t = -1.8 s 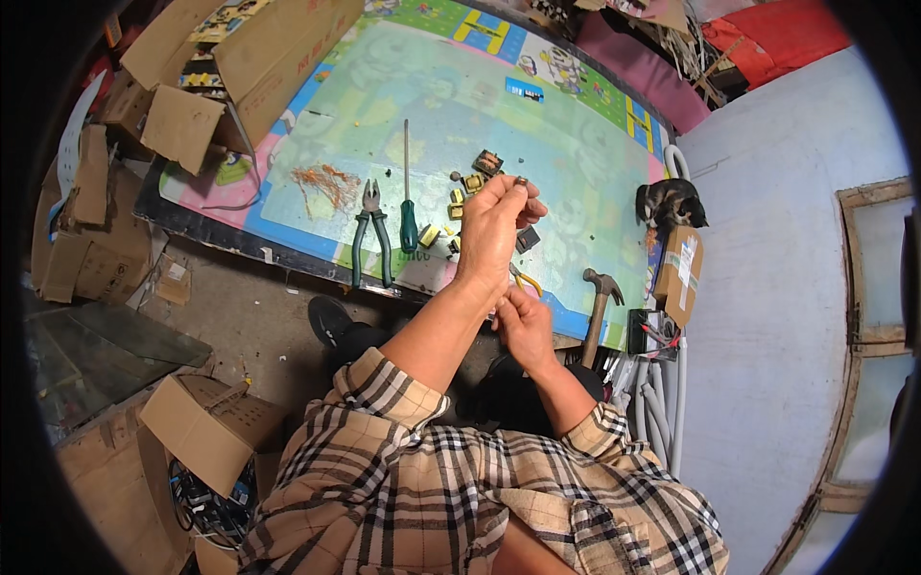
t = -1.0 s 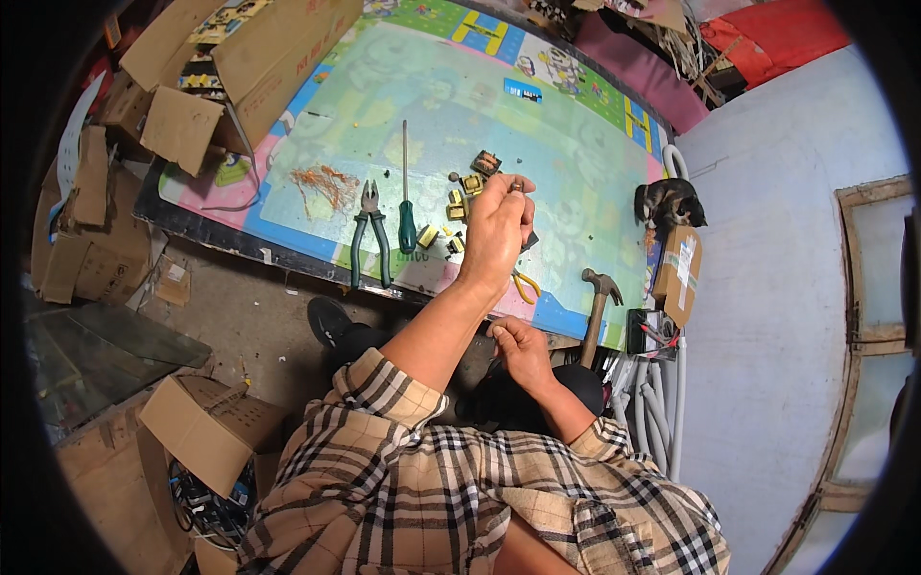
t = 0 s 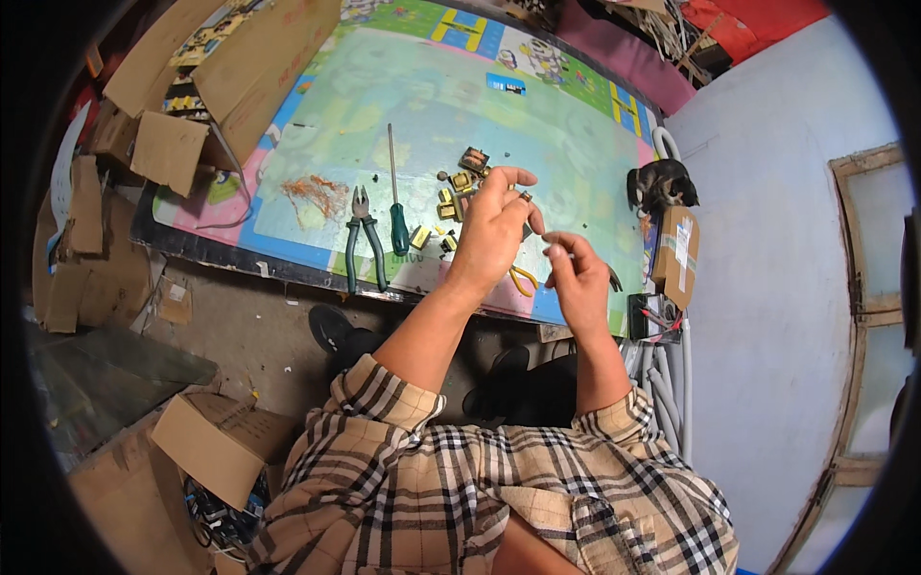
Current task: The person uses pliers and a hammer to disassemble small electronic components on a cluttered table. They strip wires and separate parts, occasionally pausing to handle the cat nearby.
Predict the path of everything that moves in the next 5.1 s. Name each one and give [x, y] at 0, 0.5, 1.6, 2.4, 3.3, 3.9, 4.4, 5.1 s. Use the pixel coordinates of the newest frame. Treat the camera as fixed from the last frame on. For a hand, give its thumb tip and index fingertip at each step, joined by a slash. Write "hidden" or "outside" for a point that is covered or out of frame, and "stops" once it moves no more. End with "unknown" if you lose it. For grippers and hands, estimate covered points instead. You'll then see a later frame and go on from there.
small dark inductor coil: [524, 197] [518, 194] [500, 211] [529, 230] stops
thin copper wire strand: [544, 237] hidden [499, 287] [575, 236] [581, 235] [584, 236] hidden hidden
left hand: [523, 199]/[532, 181] [523, 201]/[526, 173] [498, 215]/[504, 170] [538, 226]/[544, 226] [523, 223]/[529, 207] [526, 227]/[526, 221] [514, 217]/[510, 220] [520, 225]/[522, 215]
right hand: [547, 254]/[545, 240] [515, 236]/[502, 216] [506, 291]/[495, 302] [617, 245]/[602, 250] [640, 246]/[623, 250] [647, 248]/[633, 252] [643, 254]/[627, 258] [641, 281]/[630, 284]

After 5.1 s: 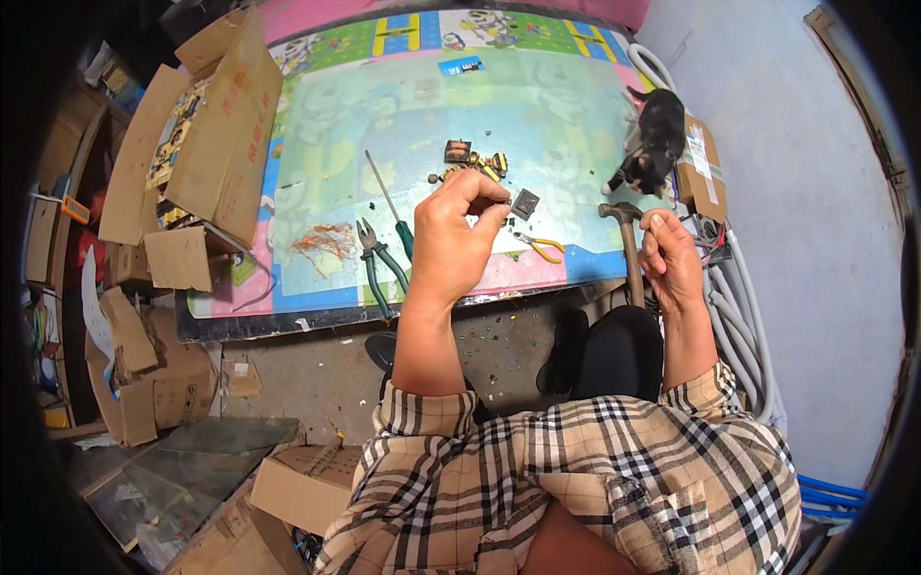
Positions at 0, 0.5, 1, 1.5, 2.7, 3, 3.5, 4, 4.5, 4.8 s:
small dark inductor coil: [509, 203] [505, 198] [517, 200] [519, 198] [515, 207] [532, 228] [534, 228] [502, 204] hidden hidden
thin copper wire strand: hidden hidden [525, 206] [529, 199] [534, 232] [549, 211] [551, 209] [533, 227] hidden hidden
left hand: [502, 206]/[499, 195] [506, 204]/[498, 192] [514, 206]/[507, 194] [511, 203]/[519, 191] [514, 206]/[512, 203] [529, 229]/[526, 221] [531, 228]/[531, 225] [497, 203]/[499, 197] [504, 202]/[503, 200] [542, 210]/[541, 209]
right hand: [657, 215]/[646, 222] [621, 252]/[622, 230] [535, 212]/[525, 221] [543, 202]/[534, 211] [555, 247]/[542, 256] [576, 192]/[559, 200] [574, 186]/[557, 193] [570, 242]/[560, 255] [587, 292]/[581, 308] [527, 384]/[522, 387]

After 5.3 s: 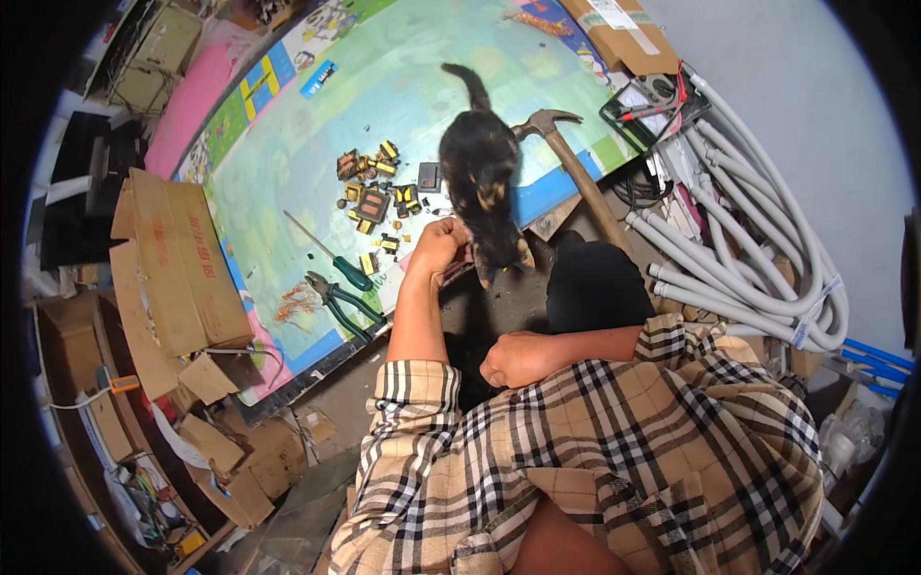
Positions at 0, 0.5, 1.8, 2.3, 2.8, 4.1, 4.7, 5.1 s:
black calico kitten: [482, 175] [454, 106] [417, 12] stops
left hand: [466, 235]/[471, 232] [434, 93]/[448, 87] [475, 105]/[468, 103] [370, 80]/[373, 78] [466, 88]/[466, 91] [506, 301]/[518, 304] [348, 387]/[376, 382] [328, 405]/[342, 391]
right hand: [497, 382]/[502, 385] [504, 388]/[497, 391] [513, 377]/[508, 376] [525, 373]/[501, 365] [518, 370]/[512, 371] [524, 339]/[530, 337] [513, 335]/[514, 338] [656, 291]/[652, 294]

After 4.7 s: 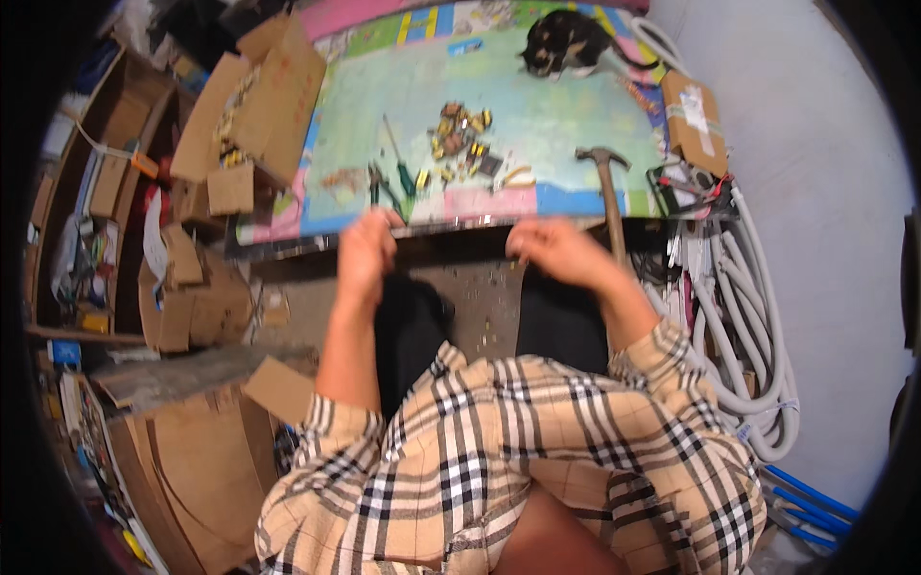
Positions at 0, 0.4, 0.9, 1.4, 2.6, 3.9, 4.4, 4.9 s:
thin copper wire strand: hidden hidden [641, 235] [523, 286] [495, 246] [494, 248] [571, 244] [498, 272]
left hand: [378, 211]/[397, 225] [339, 234]/[356, 234] [447, 260]/[438, 237] [531, 302]/[533, 308] [440, 230]/[451, 241] [487, 241]/[489, 260] [492, 278]/[488, 299] [495, 255]/[490, 277]
right hand: [516, 245]/[514, 254] [632, 242]/[629, 251] [662, 230]/[652, 236] [530, 273]/[530, 274] [528, 238]/[517, 254] [497, 249]/[503, 264] [648, 175]/[638, 183] [500, 274]/[501, 296]

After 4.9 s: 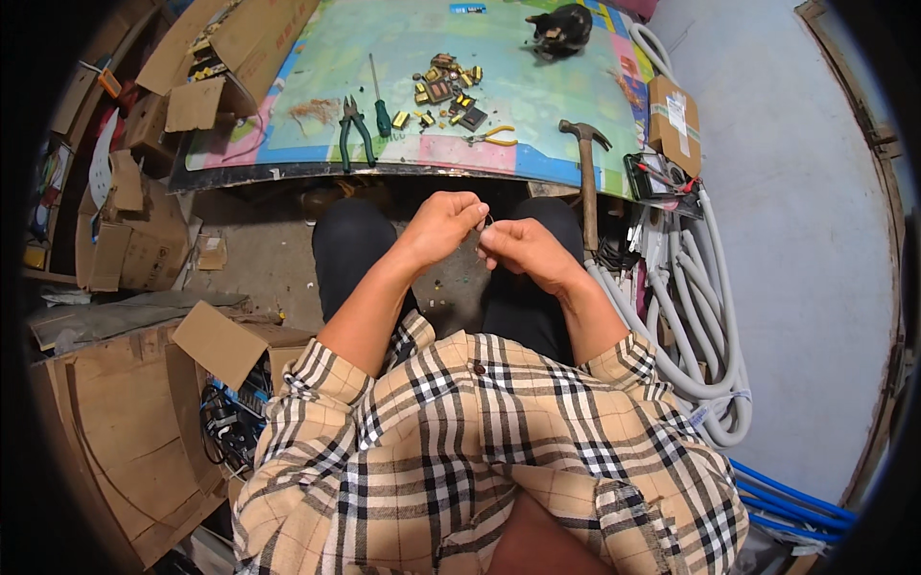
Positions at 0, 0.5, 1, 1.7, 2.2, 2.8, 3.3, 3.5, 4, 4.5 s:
thin copper wire strand: [486, 224] [534, 228] [487, 232] [522, 208] [484, 227] [494, 217] [516, 183] [518, 211] [480, 228] [520, 210]
left hand: [486, 205]/[476, 228] [492, 235]/[483, 259] [493, 214]/[485, 236] [500, 232]/[490, 253] [472, 199]/[469, 219] [469, 203]/[466, 225] [494, 221]/[489, 243] [500, 234]/[495, 255] [471, 205]/[468, 225] [497, 226]/[493, 244]
right hand: [490, 227]/[486, 251] [605, 166]/[597, 173] [493, 224]/[481, 251] [578, 171]/[563, 173] [492, 249]/[491, 264] [526, 188]/[516, 199] [549, 163]/[535, 163] [546, 161]/[532, 157] [489, 235]/[482, 247] [533, 166]/[522, 173]

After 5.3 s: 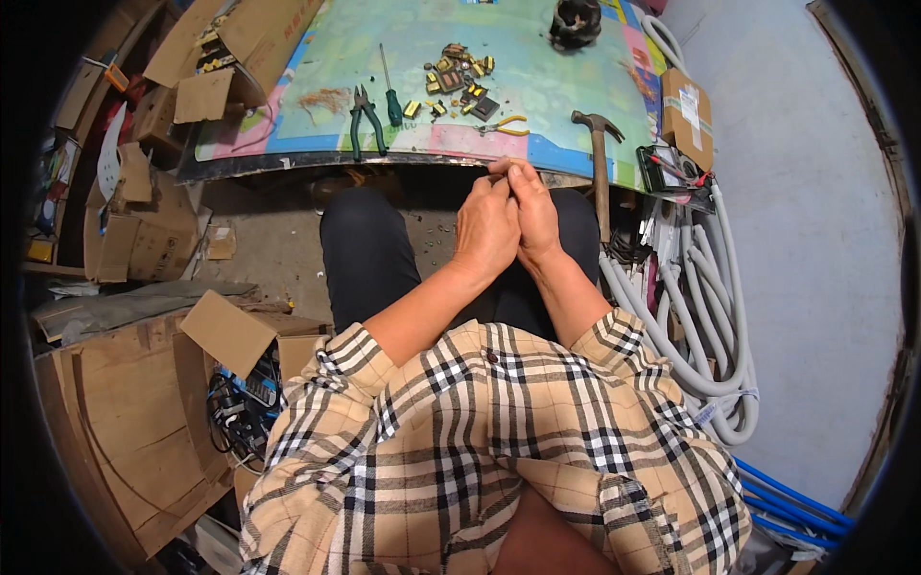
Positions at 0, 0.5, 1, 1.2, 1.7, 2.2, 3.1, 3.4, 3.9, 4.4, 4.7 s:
thin copper wire strand: [507, 171] [479, 159] [464, 161] [471, 161] [450, 184] [455, 186] [465, 200] [463, 213] [470, 217] [487, 227] [484, 242]
left hand: [517, 194]/[512, 184] [478, 173]/[488, 178] [461, 170]/[470, 167] [467, 171]/[470, 165] [430, 160]/[442, 167] [446, 181]/[449, 194] [461, 193]/[459, 197] [462, 179]/[471, 190] [473, 212]/[489, 214] [460, 241]/[467, 234] [482, 246]/[473, 257]
right hand: [514, 168]/[494, 165] [489, 166]/[471, 157] [466, 192]/[468, 161] [475, 183]/[472, 163] [500, 178]/[495, 173] [497, 193]/[486, 156] [479, 212]/[476, 232] [461, 225]/[459, 240] [491, 222]/[487, 204] [495, 232]/[496, 233] [505, 254]/[498, 239]

